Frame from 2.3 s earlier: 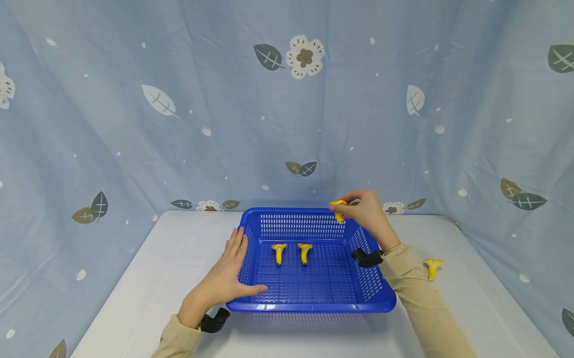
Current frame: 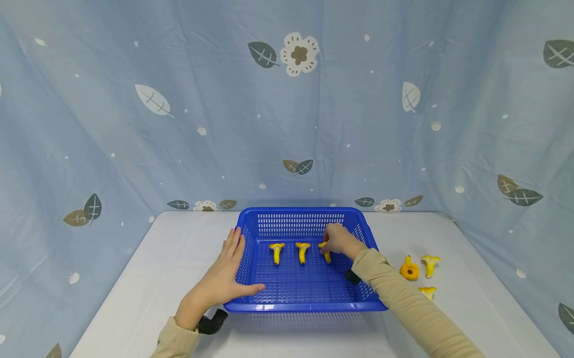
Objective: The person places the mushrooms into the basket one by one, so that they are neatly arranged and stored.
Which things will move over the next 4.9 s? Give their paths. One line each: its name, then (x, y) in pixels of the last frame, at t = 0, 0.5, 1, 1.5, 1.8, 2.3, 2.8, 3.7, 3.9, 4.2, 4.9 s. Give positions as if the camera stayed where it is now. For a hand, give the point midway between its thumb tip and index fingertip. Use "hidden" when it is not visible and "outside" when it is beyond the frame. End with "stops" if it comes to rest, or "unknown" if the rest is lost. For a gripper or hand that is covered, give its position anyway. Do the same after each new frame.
right hand: (321, 250) (320, 251) (321, 250) (321, 250) (320, 250) (318, 242) (325, 219) (385, 212) (411, 216) (438, 228) (432, 257)

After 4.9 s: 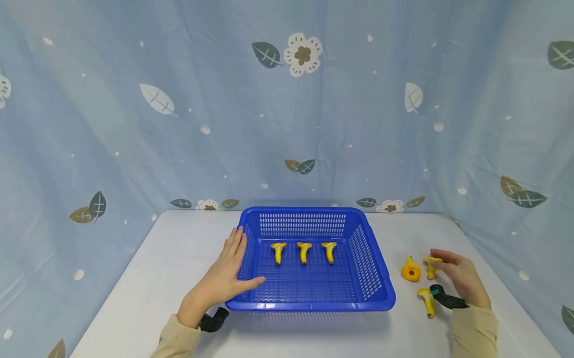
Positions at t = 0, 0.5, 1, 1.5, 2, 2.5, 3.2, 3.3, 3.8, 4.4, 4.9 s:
yellow chanterelle mushroom: (431, 266) (431, 266) (432, 264) (433, 253) (424, 241) (409, 232) (363, 211) (354, 210) (313, 213) (284, 234) (277, 261)
right hand: (433, 258) (436, 263) (437, 260) (436, 247) (427, 235) (412, 226) (367, 205) (358, 203) (313, 208) (284, 231) (275, 258)

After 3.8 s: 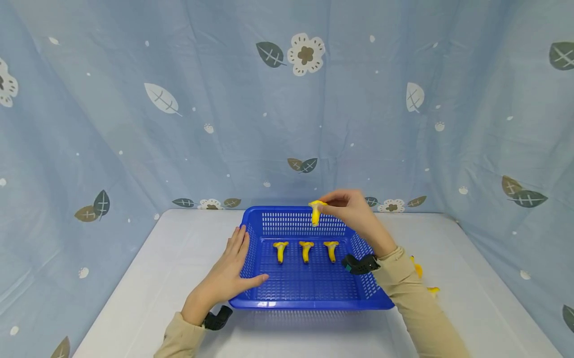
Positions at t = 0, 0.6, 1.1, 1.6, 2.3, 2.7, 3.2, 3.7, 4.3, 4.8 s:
yellow chanterelle mushroom: (316, 212) (287, 233) (280, 259) (280, 272) stops
right hand: (316, 207) (287, 230) (278, 257) (280, 268) (280, 274) (280, 275) (280, 275) (280, 274) (279, 274) (281, 266)

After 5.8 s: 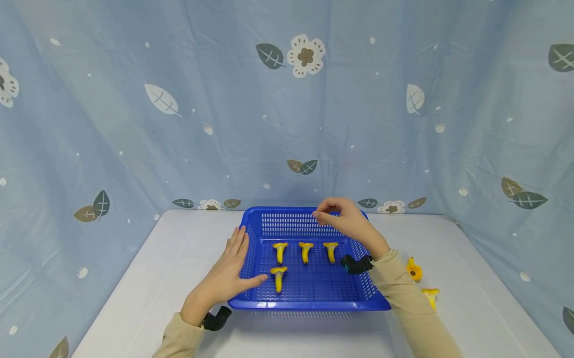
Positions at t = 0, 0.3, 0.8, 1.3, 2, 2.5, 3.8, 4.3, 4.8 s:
yellow chanterelle mushroom: (431, 296) (431, 296) (431, 296) (431, 296) (431, 296) (431, 301) (429, 272) (420, 257) (409, 241)
right hand: (314, 219) (351, 206) (412, 220) (432, 248) (427, 285) (429, 294) (425, 265) (421, 252) (411, 236)

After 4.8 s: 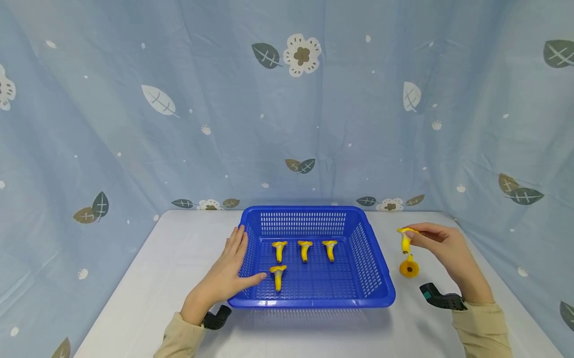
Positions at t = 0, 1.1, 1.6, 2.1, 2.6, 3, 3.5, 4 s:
yellow chanterelle mushroom: (405, 239) (330, 224) (310, 244) (306, 259) (306, 273) stops
right hand: (409, 233) (329, 221) (310, 242) (308, 257) (305, 269) (306, 271) stops

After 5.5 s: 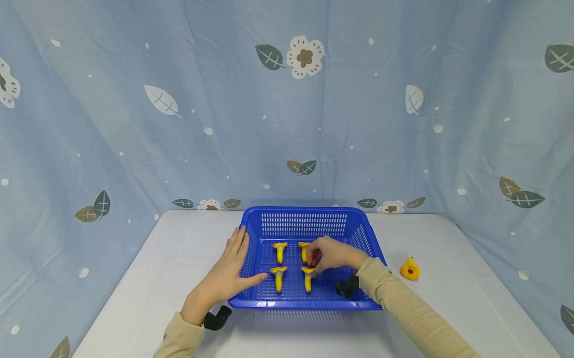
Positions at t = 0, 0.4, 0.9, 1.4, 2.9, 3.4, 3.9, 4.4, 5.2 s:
yellow chanterelle mushroom: (410, 271) (410, 271) (410, 271) (410, 271) (410, 271) (407, 271) (406, 263) (407, 256) (391, 238)
right hand: (309, 273) (310, 263) (317, 243) (339, 219) (419, 272) (408, 275) (406, 265) (405, 254) (391, 234)

